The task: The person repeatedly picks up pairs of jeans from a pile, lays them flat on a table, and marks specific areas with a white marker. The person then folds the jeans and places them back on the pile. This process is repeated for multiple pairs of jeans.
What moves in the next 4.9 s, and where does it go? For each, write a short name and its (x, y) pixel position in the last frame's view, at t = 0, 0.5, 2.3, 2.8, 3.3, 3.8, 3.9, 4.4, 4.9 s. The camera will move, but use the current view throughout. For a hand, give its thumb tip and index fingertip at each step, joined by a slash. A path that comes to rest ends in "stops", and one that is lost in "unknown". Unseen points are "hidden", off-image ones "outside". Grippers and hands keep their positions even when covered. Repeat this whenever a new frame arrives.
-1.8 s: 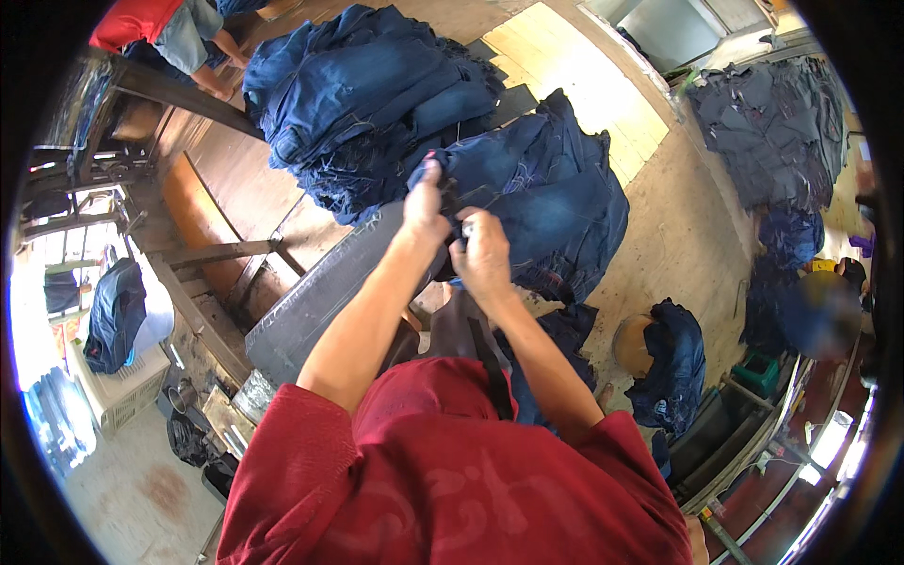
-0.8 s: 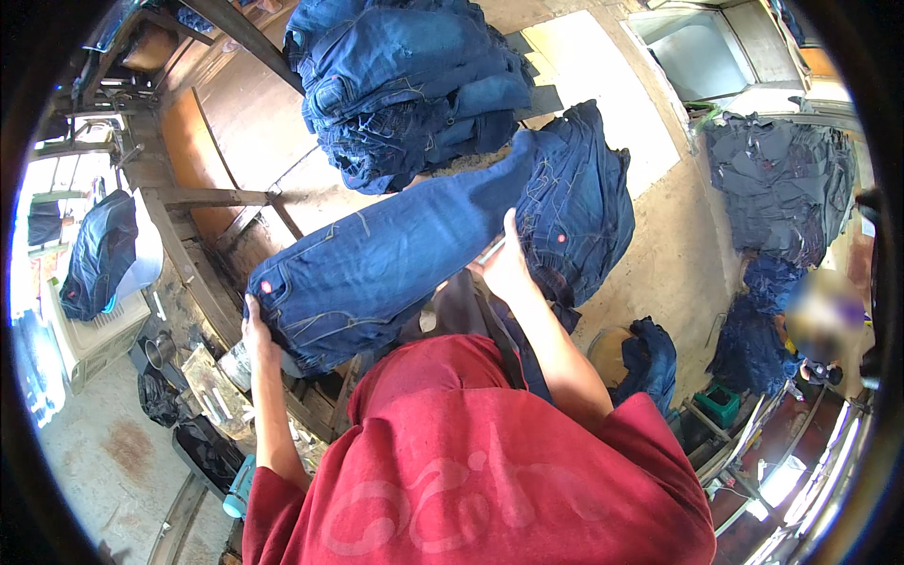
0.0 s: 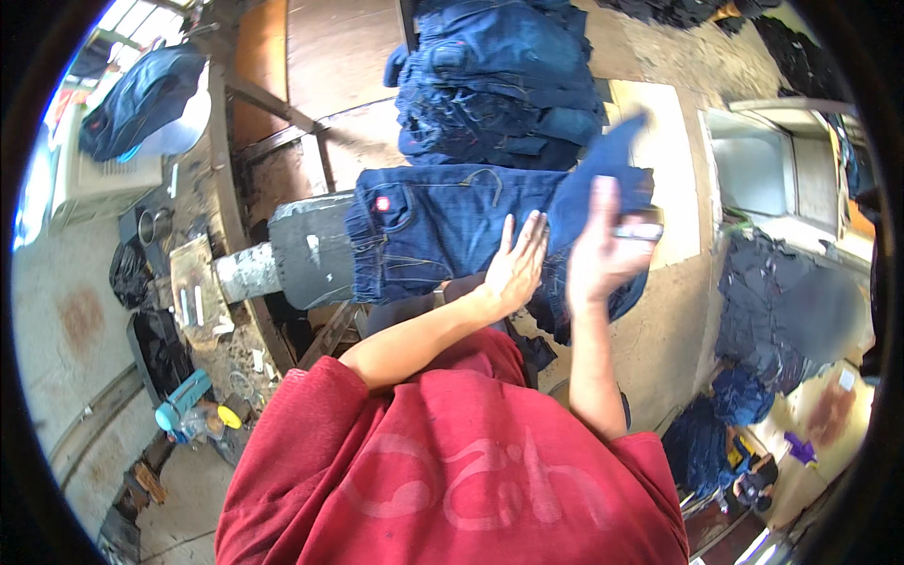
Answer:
dark blue jeans: (459, 223) (453, 220) (433, 229) (437, 228) (438, 233) (438, 238) (445, 234) (419, 232) (393, 235)
white marker: (638, 230) (622, 200) (478, 211) (482, 212) (484, 217) (482, 227) (495, 225) (561, 247) (426, 230)
left hand: (538, 276)/(544, 234) (509, 257)/(508, 221) (515, 165)/(508, 147) (514, 163)/(508, 143) (516, 162)/(510, 143) (515, 164)/(508, 151) (517, 163)/(510, 149) (364, 208)/(348, 192) (378, 209)/(370, 186)
right hand: (588, 196)/(593, 218) (565, 182)/(578, 182) (476, 225)/(478, 213) (479, 220)/(481, 212) (482, 226)/(482, 223) (482, 234)/(484, 225) (493, 225)/(493, 221) (544, 234)/(548, 251) (428, 242)/(434, 228)

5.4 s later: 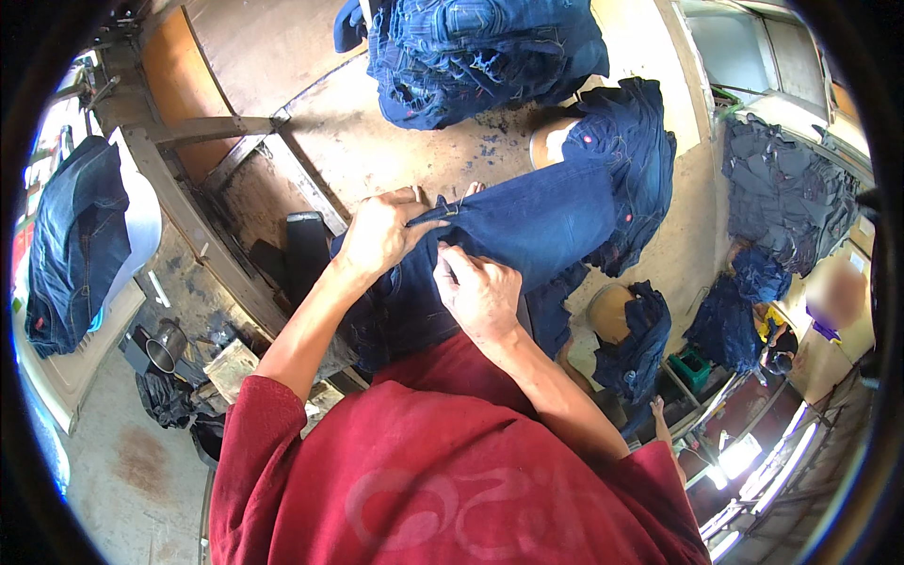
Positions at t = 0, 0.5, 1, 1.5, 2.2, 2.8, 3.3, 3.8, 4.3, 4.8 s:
white marker: (445, 249) (452, 258) (453, 243) (456, 253) (460, 250) (458, 258) (463, 268) (466, 257) (468, 264) (520, 272)
left hand: (437, 229)/(430, 209) (438, 227)/(428, 209) (440, 224)/(428, 209) (439, 222)/(430, 206) (439, 219)/(426, 210) (439, 217)/(424, 211) (439, 215)/(427, 204) (438, 215)/(429, 202) (439, 215)/(429, 202) (402, 271)/(337, 241)
right hand: (445, 262)/(448, 259) (449, 264)/(452, 259) (452, 257)/(456, 263) (455, 258)/(460, 262) (462, 262)/(461, 260) (460, 273)/(460, 269) (462, 272)/(462, 271) (466, 273)/(467, 269) (467, 271)/(467, 264) (517, 278)/(533, 252)

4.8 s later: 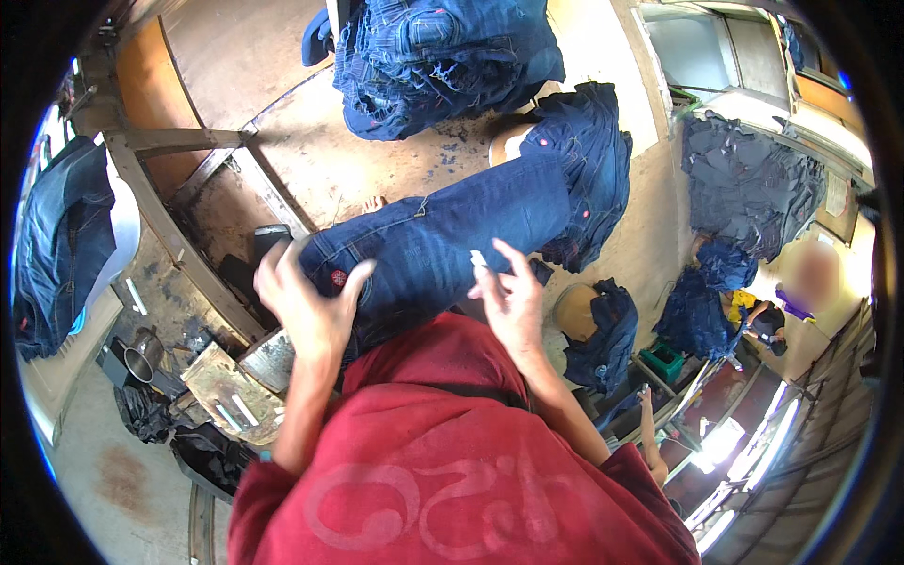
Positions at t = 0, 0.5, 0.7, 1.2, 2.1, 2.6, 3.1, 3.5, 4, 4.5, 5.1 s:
dark blue jeans: (431, 243) (446, 237) (453, 236) (448, 241) (442, 240) (444, 237) (440, 235) (431, 240) (427, 242) (437, 242) (440, 248)
white marker: (480, 264) (510, 269) (510, 281) (457, 316) (444, 306) (462, 284) (446, 306) (442, 297) (456, 278) (447, 317) (562, 197)
left hand: (369, 266)/(309, 239) (396, 317)/(390, 287) (410, 307)/(414, 288) (404, 329)/(411, 316) (403, 323)/(409, 303) (404, 326)/(409, 295) (400, 323)/(405, 296) (403, 328)/(410, 290) (396, 318)/(401, 302) (389, 320)/(396, 302) (320, 285)/(286, 293)
right hand: (478, 270)/(492, 245) (509, 269)/(508, 262) (507, 283)/(506, 277) (452, 318)/(465, 319) (443, 305)/(454, 305) (463, 284)/(473, 284) (450, 302)/(455, 294) (445, 303)/(452, 294) (459, 291)/(466, 284) (454, 318)/(455, 310) (542, 202)/(555, 194)

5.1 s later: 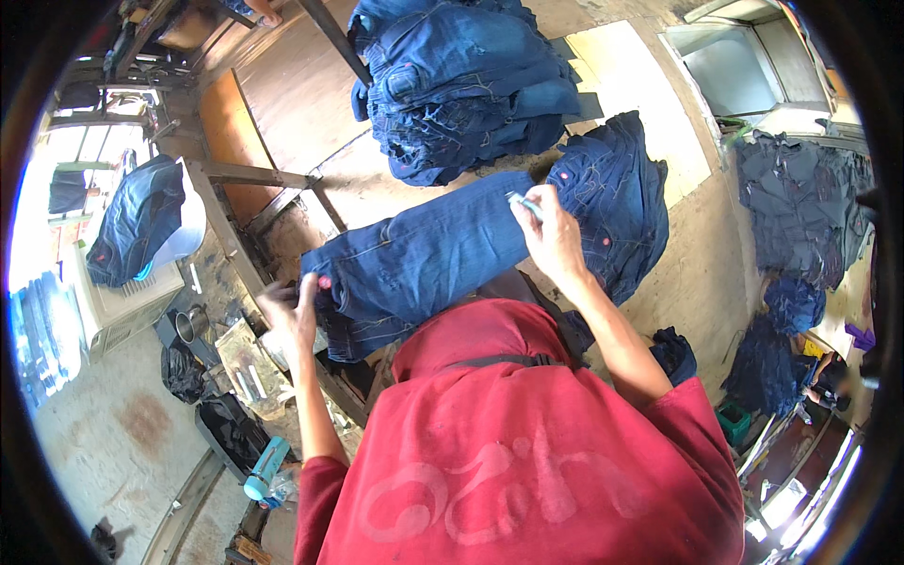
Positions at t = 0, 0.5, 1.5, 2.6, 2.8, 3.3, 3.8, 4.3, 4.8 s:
dark blue jeans: (417, 257) (436, 241) (431, 253) (425, 252) (424, 252) (426, 253) (432, 252) (432, 248) (445, 246)
white marker: (525, 205) (512, 237) (512, 251) (511, 243) (505, 240) (517, 236) (516, 242) (518, 241) (569, 217)
left hand: (321, 280)/(298, 285) (445, 256)/(439, 251) (485, 248)/(488, 251) (482, 246)/(487, 253) (475, 249)/(480, 260) (473, 241)/(476, 250) (476, 251)/(476, 259) (452, 259)/(456, 256) (352, 251)/(336, 243)
right hand: (504, 210)/(519, 204) (503, 224)/(512, 221) (500, 253)/(497, 248) (497, 249)/(500, 253) (496, 248)/(499, 255) (502, 234)/(517, 247) (501, 243)/(511, 248) (506, 240)/(514, 244) (551, 205)/(562, 226)

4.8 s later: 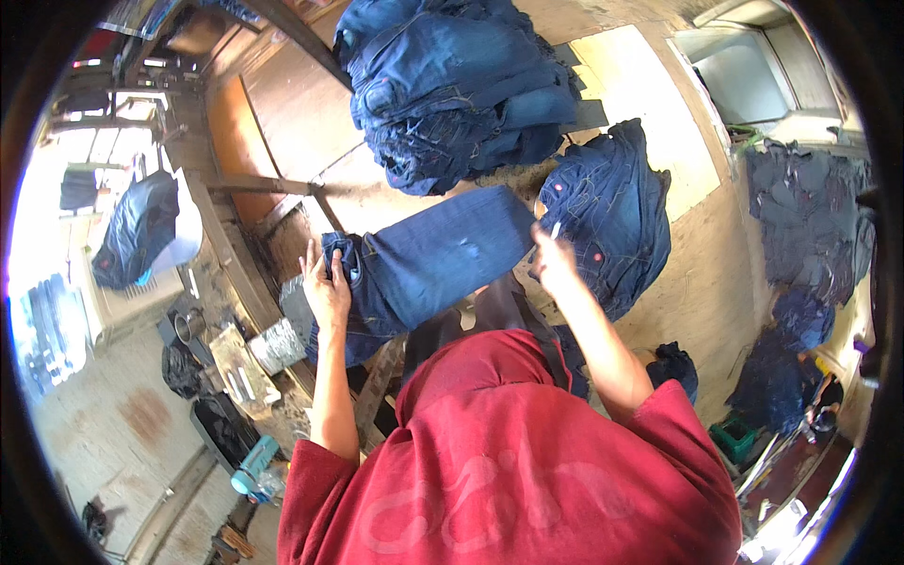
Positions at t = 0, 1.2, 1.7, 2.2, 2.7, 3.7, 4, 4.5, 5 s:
dark blue jeans: (424, 261) (455, 240) (474, 227) (397, 278) (406, 267) (410, 268) stops
white marker: (555, 232) (441, 316) (532, 256) (526, 292) (395, 282) (405, 295) (402, 283) stops
left hand: (333, 264)/(320, 256) (372, 269)/(383, 249) (461, 238)/(460, 228) (293, 335)/(275, 331) (420, 207)/(398, 206) (410, 186)/(399, 180) stops
right hand: (536, 219)/(548, 241) (423, 334)/(442, 305) (505, 260)/(523, 245) (514, 292)/(520, 293) (402, 297)/(397, 279) (407, 296)/(403, 295) stops

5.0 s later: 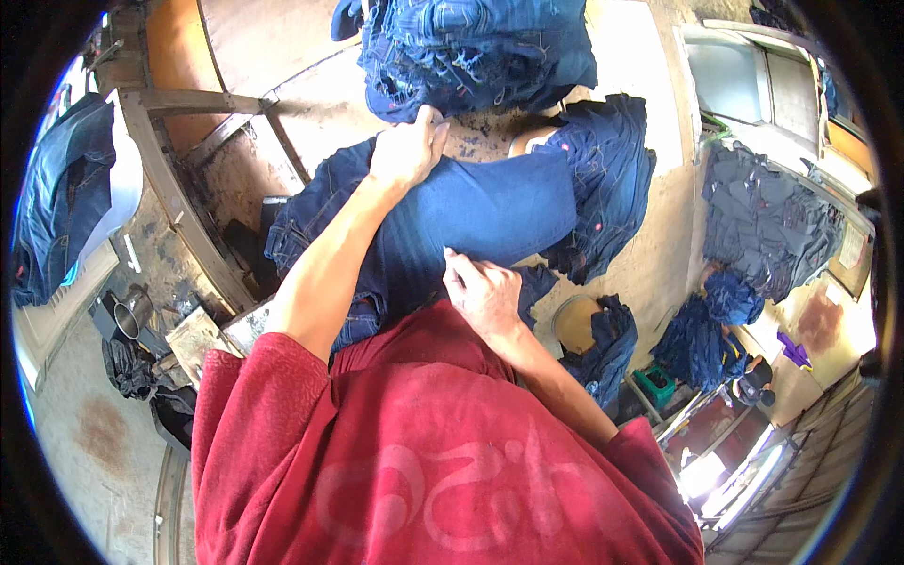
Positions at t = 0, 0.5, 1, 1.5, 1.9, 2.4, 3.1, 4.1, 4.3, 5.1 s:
dark blue jeans: (438, 226) (428, 227) (426, 234) (430, 237) (431, 247) (440, 247) (448, 252) (681, 57) outside (630, 38)
white marker: (449, 253) (462, 256) (480, 251) (490, 257) (494, 253) (490, 249) (592, 226) (782, 237) (737, 205) (646, 240)
dark blue jeans: (610, 188) (610, 188) (610, 188) (610, 188) (610, 188) (610, 188) (610, 188) (610, 188) (610, 188) (639, 207)
left hand: (446, 130)/(432, 121) (418, 272)/(407, 262) (402, 275)/(397, 267) (451, 273)/(452, 270) (439, 286)/(445, 293) (448, 289)/(452, 297) (289, 270)/(244, 282) (732, 18)/outside unknown
right hand: (448, 259)/(451, 262) (441, 255)/(452, 233) (469, 244)/(475, 240) (463, 258)/(468, 257) (466, 260)/(467, 258) (461, 261)/(465, 261) (573, 205)/(567, 215) (799, 220)/(790, 216) (732, 192)/(723, 189) (635, 238)/(646, 238)

